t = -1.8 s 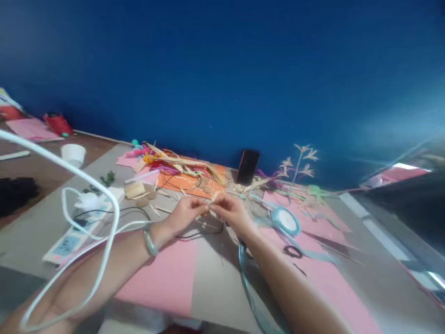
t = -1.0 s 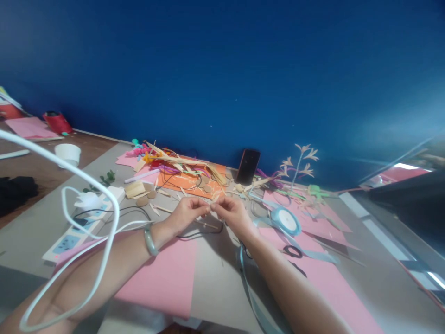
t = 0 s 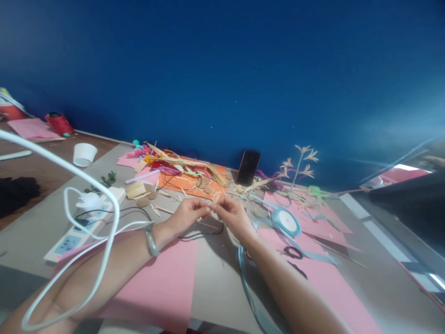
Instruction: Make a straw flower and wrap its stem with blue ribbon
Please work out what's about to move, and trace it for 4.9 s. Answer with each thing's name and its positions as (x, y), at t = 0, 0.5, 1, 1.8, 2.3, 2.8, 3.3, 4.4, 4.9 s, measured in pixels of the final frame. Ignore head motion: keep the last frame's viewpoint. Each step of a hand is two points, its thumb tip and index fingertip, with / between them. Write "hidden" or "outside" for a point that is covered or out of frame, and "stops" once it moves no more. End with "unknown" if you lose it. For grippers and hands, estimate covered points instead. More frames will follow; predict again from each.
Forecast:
small straw flower piece: (213, 203) (214, 203) (215, 202) (214, 203) (215, 203) (215, 201) (210, 194) (206, 188) (207, 190)
black hot glue gun: hidden hidden hidden hidden hidden hidden (238, 228) (245, 192) (241, 192)
left hand: (211, 210)/(209, 213) (212, 209)/(209, 212) (212, 208)/(210, 213) (212, 209)/(209, 212) (212, 209)/(209, 211) (212, 207)/(209, 211) (206, 199)/(203, 202) (204, 194)/(201, 197) (203, 196)/(201, 201)
right hand: (211, 203)/(217, 211) (212, 203)/(219, 211) (212, 202)/(217, 210) (212, 203)/(217, 210) (214, 201)/(218, 211) (221, 196)/(221, 207) (238, 228)/(243, 223) (248, 201)/(245, 202) (245, 197)/(243, 204)

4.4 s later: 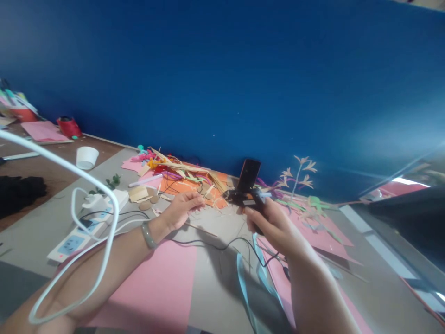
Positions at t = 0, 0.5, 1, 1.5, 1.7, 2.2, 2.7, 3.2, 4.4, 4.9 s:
black hot glue gun: (245, 199) (242, 199) (236, 202) stops
right hand: (247, 208)/(245, 209) (245, 204)/(243, 211) (239, 207)/(238, 217) (239, 211)/(239, 220) (239, 212)/(240, 222) (240, 213)/(244, 223) (240, 212)/(245, 224) (238, 212)/(241, 223) (237, 213)/(239, 221) (237, 212)/(238, 220)

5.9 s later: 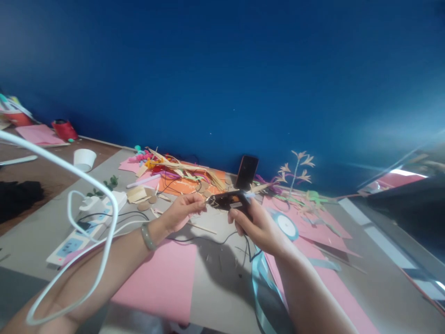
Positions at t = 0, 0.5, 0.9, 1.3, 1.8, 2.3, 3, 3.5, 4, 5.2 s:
small straw flower piece: (209, 199) (208, 198) (206, 193) (200, 187) (201, 189) (202, 190) (196, 186) (196, 187) stops
black hot glue gun: (231, 200) (231, 199) (237, 194) (219, 209) (241, 195) (283, 188) (293, 173) (289, 188) (287, 199) hidden
left hand: (205, 204)/(203, 207) (204, 203)/(203, 206) (202, 200)/(201, 202) (198, 193)/(196, 195) (198, 195)/(197, 197) (200, 197)/(198, 199) (195, 190)/(192, 191) (195, 192)/(192, 193) stops
right hand: (233, 209)/(234, 215) (232, 208)/(233, 212) (239, 204)/(236, 201) (230, 220)/(220, 196) (253, 205)/(249, 180) (282, 198)/(293, 184) (285, 186)/(296, 176) unknown

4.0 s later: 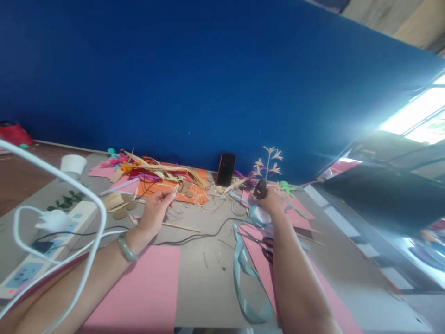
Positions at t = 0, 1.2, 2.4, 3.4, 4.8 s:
small straw flower piece: (177, 189) (177, 191) (179, 190) (194, 202) (194, 203)
black hot glue gun: (261, 190) hidden (214, 198) (211, 193) (211, 193)
straw flower sprig with blue stem: (268, 163) hidden (267, 195) stops
left hand: (176, 194)/(174, 196) (176, 195)/(175, 196) (178, 196)/(178, 198) (189, 209)/(188, 211) (188, 208)/(187, 210)

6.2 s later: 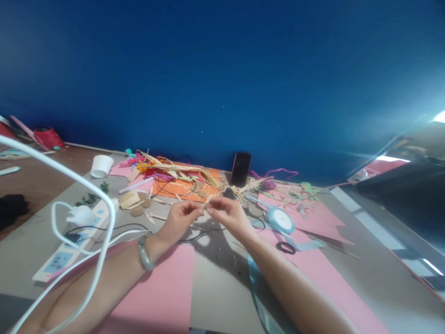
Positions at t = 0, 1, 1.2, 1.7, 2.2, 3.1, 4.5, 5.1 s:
small straw flower piece: (207, 203) (180, 180) (184, 183) (198, 193) (207, 208) (203, 200) stops
small straw petal: hidden hidden hidden (210, 199) (211, 203) (212, 199) (201, 205) hidden
left hand: (203, 209)/(202, 211) (181, 185)/(179, 186) (185, 188)/(183, 190) (197, 200)/(196, 203) (207, 213)/(206, 216) (201, 205)/(199, 208) (198, 203)/(198, 205) (200, 205)/(200, 209)
right hand: (209, 208)/(208, 204) (217, 210)/(218, 215) (219, 210)/(218, 215) (213, 199)/(215, 206) (207, 206)/(209, 213) (217, 195)/(216, 200) (201, 214)/(203, 216) (200, 214)/(202, 216)

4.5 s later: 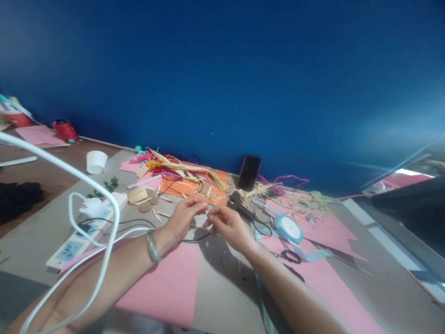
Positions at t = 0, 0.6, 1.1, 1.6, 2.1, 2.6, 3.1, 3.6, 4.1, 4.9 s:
small straw flower piece: (209, 199) (209, 201) (210, 202) (210, 202) (210, 202) (212, 203) (211, 203) (214, 206) stops
left hand: (207, 204)/(206, 207) (208, 207)/(208, 211) (209, 207)/(209, 211) (208, 207)/(208, 210) (209, 208)/(209, 212) (210, 209)/(211, 213) (209, 208)/(209, 212) (212, 212)/(211, 214) (213, 213)/(211, 218) (214, 214)/(214, 215)

